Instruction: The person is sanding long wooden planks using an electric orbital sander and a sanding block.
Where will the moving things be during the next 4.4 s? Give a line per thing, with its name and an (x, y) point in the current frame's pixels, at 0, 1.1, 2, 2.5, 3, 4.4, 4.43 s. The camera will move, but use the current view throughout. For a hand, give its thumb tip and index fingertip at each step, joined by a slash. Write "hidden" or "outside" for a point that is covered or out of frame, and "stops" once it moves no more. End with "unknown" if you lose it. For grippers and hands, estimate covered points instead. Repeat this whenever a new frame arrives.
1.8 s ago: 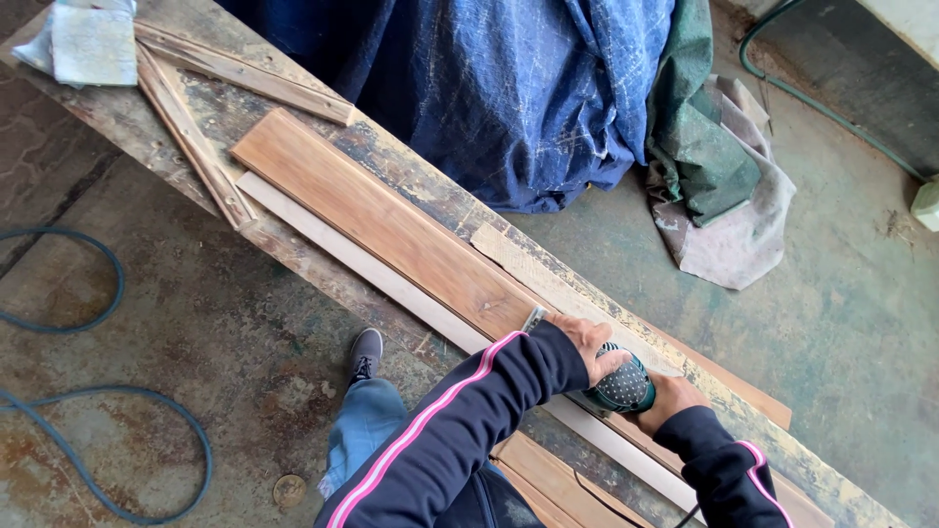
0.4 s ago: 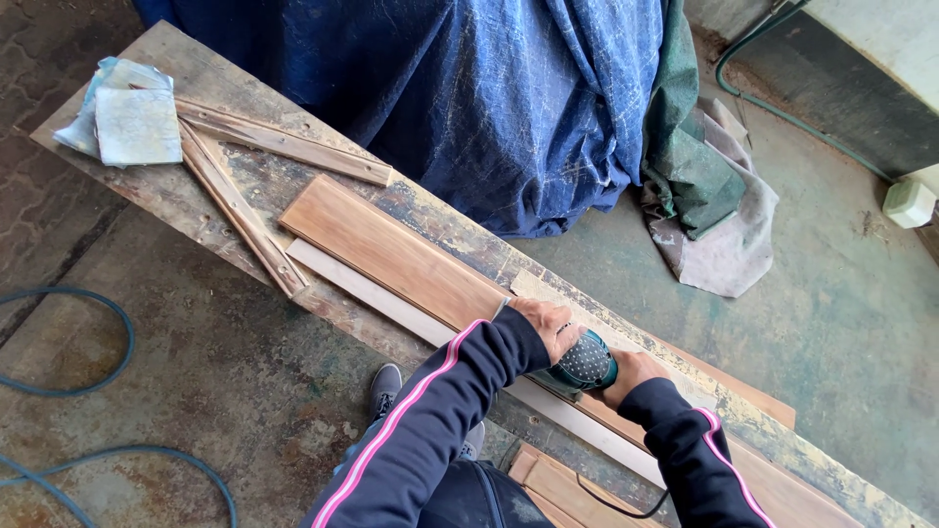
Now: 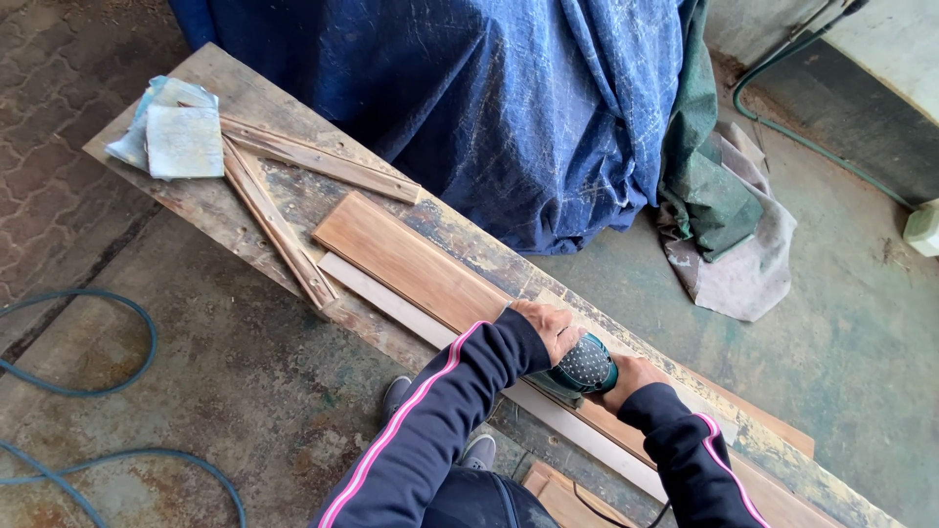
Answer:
teal electric orbital sander: (580, 365) (479, 300) (403, 245) (368, 222) (343, 216) (788, 498) (786, 496)
left hand: (582, 330)/(564, 326) (473, 259)/(460, 264) (391, 200)/(382, 208) (353, 173)/(345, 185) (325, 171)/(336, 172) (803, 450)/(771, 444) (801, 448)/(770, 445)
right hand: (587, 394)/(602, 376) (492, 335)/(509, 313) (414, 280)/(436, 262) (381, 258)/(405, 241) (379, 266)/(398, 252) outside/(791, 505) outside/(790, 504)

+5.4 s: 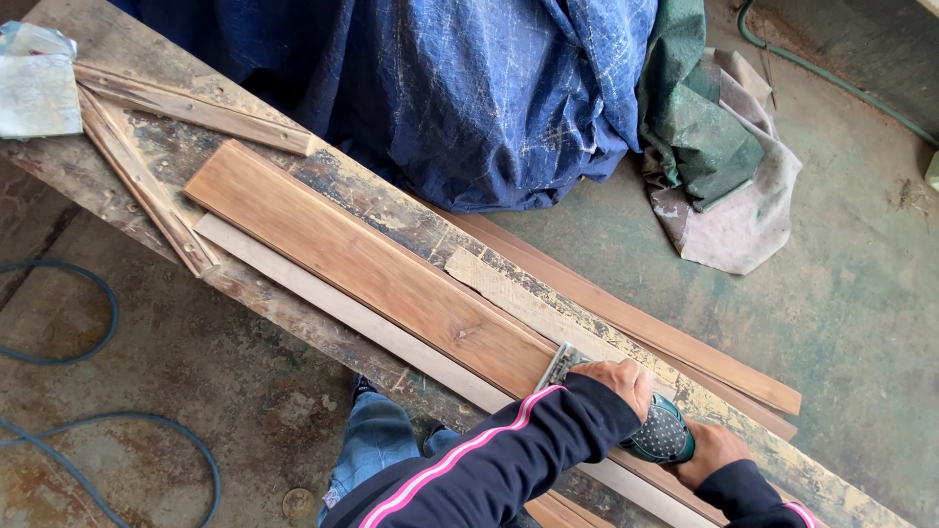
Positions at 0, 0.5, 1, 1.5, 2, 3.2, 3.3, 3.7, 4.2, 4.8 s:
teal electric orbital sander: (653, 425) (617, 407) (586, 382) (544, 355) (501, 327) (380, 255) (368, 248) (336, 222) (270, 179) (153, 154)
left hand: (646, 373)/(632, 381) (608, 354)/(598, 360) (576, 329)/(564, 335) (526, 297)/(519, 307) (480, 268)/(475, 278) (352, 185)/(354, 203) (339, 176)/(342, 194) (308, 150)/(314, 168) (242, 110)/(254, 125) (138, 130)/(164, 131)
right hand: (660, 461)/(672, 434) (629, 441)/(640, 413) (598, 417)/(613, 394) (557, 388)/(576, 365) (512, 359)/(532, 336) (394, 292)/(418, 270) (383, 284)/(408, 263) (349, 258)/(375, 239) (281, 218)/(307, 199) (187, 208)/(227, 199)

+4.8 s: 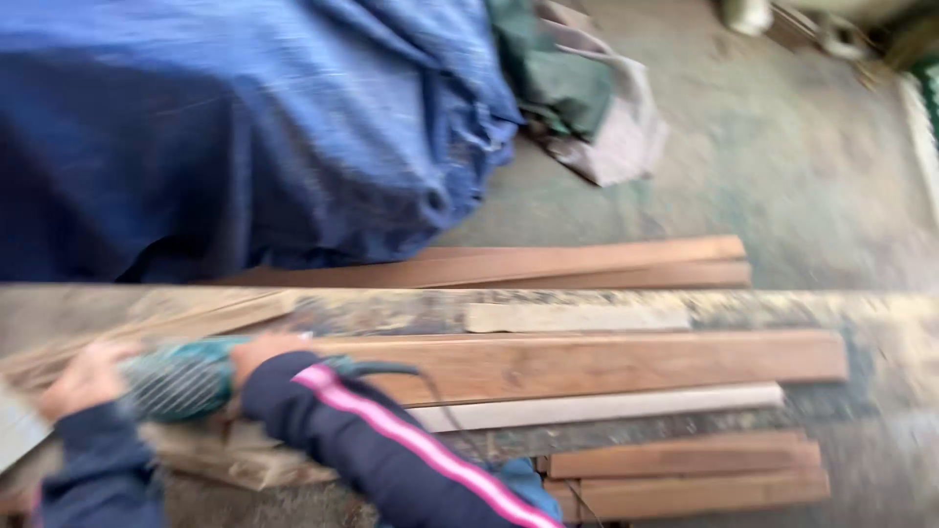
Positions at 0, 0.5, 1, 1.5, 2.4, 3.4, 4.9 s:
teal electric orbital sander: (179, 381) (485, 380) (767, 348) (774, 347) (728, 349) (659, 350) (552, 356)
left hand: (141, 368)/(163, 353) (430, 345)/(432, 344) (755, 328)/(740, 328) (777, 315)/(746, 328) (714, 317)/(698, 325) (630, 318)/(620, 329) (508, 318)/(505, 331)
right hand: (252, 407)/(276, 375) (546, 411)/(536, 382) (791, 369)/(775, 351) (788, 369)/(764, 336) (746, 364)/(731, 343) (679, 364)/(669, 341) (576, 377)/(572, 348)

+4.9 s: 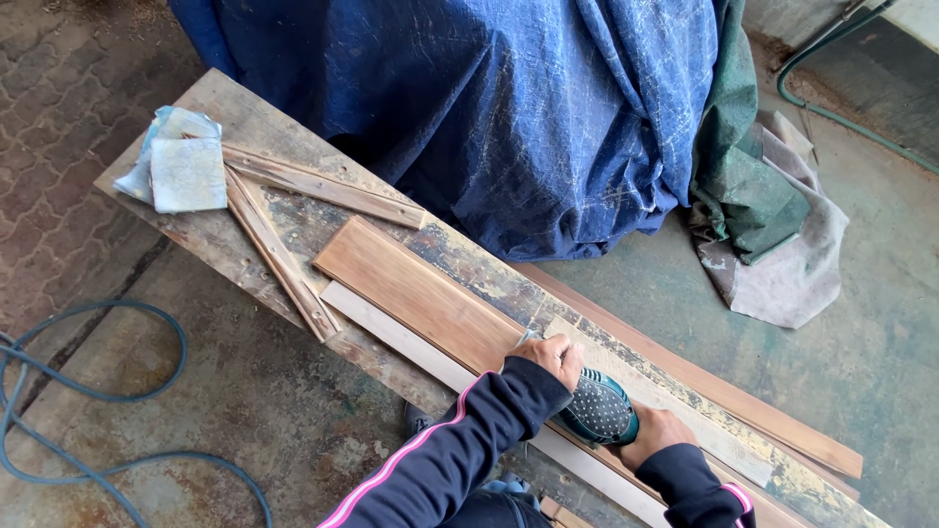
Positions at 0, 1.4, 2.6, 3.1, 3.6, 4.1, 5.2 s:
teal electric orbital sander: (594, 406) (473, 307) (341, 240) (408, 301) (712, 499) (733, 492) (650, 423)
left hand: (578, 346)/(567, 356) (452, 245)/(451, 261) (323, 185)/(325, 200) (403, 244)/(390, 258) (703, 451)/(669, 447) (734, 437)/(702, 435) (629, 362)/(615, 376)
right hand: (604, 441)/(616, 415) (487, 342)/(503, 326) (366, 280)/(383, 264) (436, 352)/(446, 338) outside/(725, 516) (745, 523)/(741, 494) (662, 458)/(673, 435)

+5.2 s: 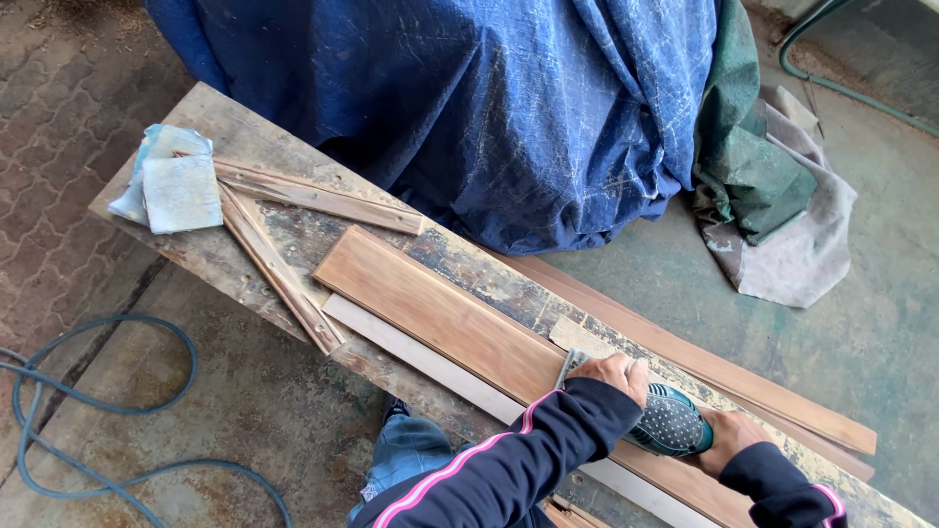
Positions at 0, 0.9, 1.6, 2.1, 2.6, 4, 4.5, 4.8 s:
teal electric orbital sander: (663, 418) (597, 379) (535, 341) (496, 317) (459, 295) (367, 276) (620, 448) outside
left hand: (641, 361)/(627, 374) (571, 320)/(564, 335) (502, 278)/(500, 297) (464, 257)/(464, 276) (428, 235)/(433, 254) (357, 218)/(352, 236) (612, 400)/(592, 404) (804, 504)/(766, 493)
right hand: (676, 452)/(686, 428) (614, 413)/(629, 393) (553, 374)/(567, 355) (513, 354)/(531, 335) (473, 331)/(492, 309) (408, 311)/(418, 296) (649, 494)/(646, 473) outside

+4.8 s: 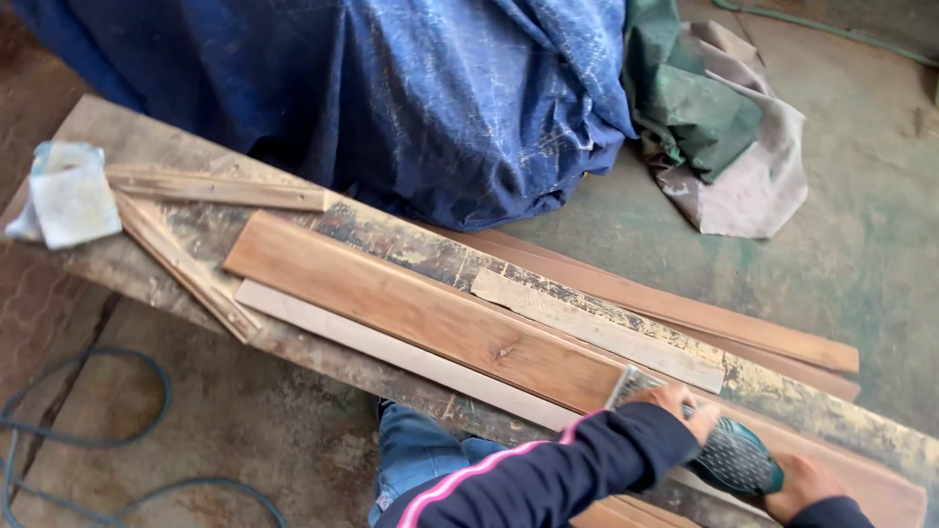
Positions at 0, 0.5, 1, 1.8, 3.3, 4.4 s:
teal electric orbital sander: (726, 455) (741, 462) (706, 442) (608, 386) (411, 311) (292, 255)
left hand: (711, 409)/(683, 408) (733, 406)/(704, 412) (689, 381)/(672, 393) (576, 327)/(571, 341) (366, 248)/(373, 266) (258, 194)/(270, 213)
right hand: (759, 487)/(757, 470) (769, 494)/(765, 466) (736, 476)/(734, 454) (632, 420)/(645, 399) (433, 343)/(455, 325) (307, 288)/(332, 269)

